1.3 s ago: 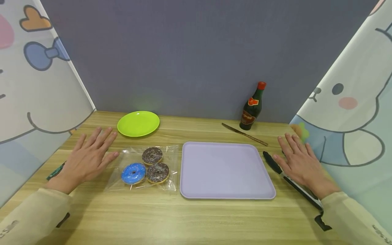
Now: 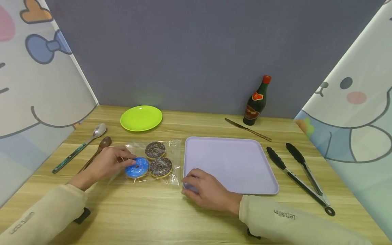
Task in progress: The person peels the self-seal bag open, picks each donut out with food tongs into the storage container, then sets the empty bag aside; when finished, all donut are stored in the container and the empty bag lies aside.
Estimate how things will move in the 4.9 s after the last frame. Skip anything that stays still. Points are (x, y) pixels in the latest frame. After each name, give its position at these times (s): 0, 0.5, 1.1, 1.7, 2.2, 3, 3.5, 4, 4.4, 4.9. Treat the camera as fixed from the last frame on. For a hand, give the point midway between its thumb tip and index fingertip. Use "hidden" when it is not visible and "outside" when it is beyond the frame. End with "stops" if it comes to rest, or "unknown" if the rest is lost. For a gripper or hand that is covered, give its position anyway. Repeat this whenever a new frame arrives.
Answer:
right hand: (180, 191) (170, 190) (174, 189) (184, 188) (176, 175) (179, 173) (188, 171) (182, 162) (176, 158) (181, 154)

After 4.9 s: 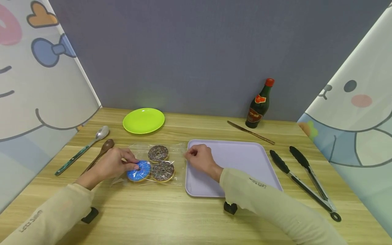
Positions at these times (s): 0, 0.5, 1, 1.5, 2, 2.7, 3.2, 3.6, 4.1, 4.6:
right hand: (184, 158) (190, 158) (191, 157) (186, 169) (186, 171) (190, 171) (230, 181) (275, 181) (306, 179) (310, 181)

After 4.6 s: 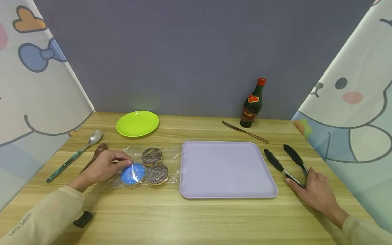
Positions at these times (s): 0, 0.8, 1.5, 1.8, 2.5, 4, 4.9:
chocolate sprinkled donut: (157, 174) (157, 174) (157, 174) (157, 174) (157, 174) (156, 175) (173, 164)
black and steel food tongs: (299, 177) (281, 171) (238, 173) (223, 169) (209, 167) (198, 169) (214, 164)
right hand: (304, 179) (283, 174) (236, 176) (222, 173) (206, 169) (196, 171) (214, 168)

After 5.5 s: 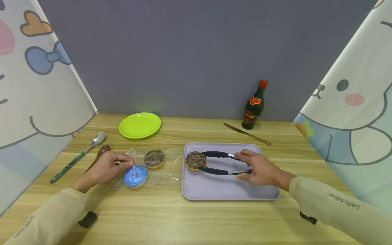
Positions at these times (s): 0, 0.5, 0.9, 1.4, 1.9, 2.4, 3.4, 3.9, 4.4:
black and steel food tongs: (235, 165) (240, 164) (241, 164) (242, 166) (226, 173) (209, 173) (188, 172) stops
right hand: (235, 169) (241, 168) (241, 169) (242, 171) (226, 177) (207, 177) (187, 176) stops

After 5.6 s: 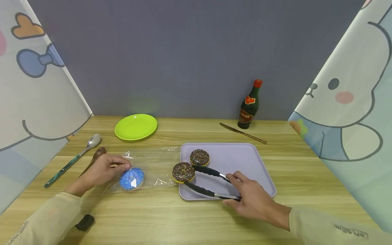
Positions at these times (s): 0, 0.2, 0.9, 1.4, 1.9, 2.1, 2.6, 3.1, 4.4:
chocolate sprinkled donut: (184, 173) (190, 174) (215, 171) (224, 160) stops
black and steel food tongs: (223, 186) (229, 188) (255, 190) (259, 179) (257, 177) (257, 176) (258, 175) (254, 177) (204, 177)
right hand: (225, 192) (232, 194) (257, 195) (265, 186) (263, 183) (262, 182) (262, 181) (257, 183) (201, 181)

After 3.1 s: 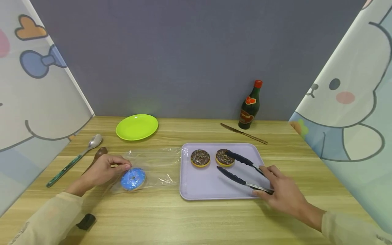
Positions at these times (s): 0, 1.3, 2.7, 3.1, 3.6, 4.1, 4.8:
black and steel food tongs: (254, 178) (205, 177) (178, 176) (174, 176) stops
right hand: (258, 183) (202, 181) (175, 179) (172, 179) stops

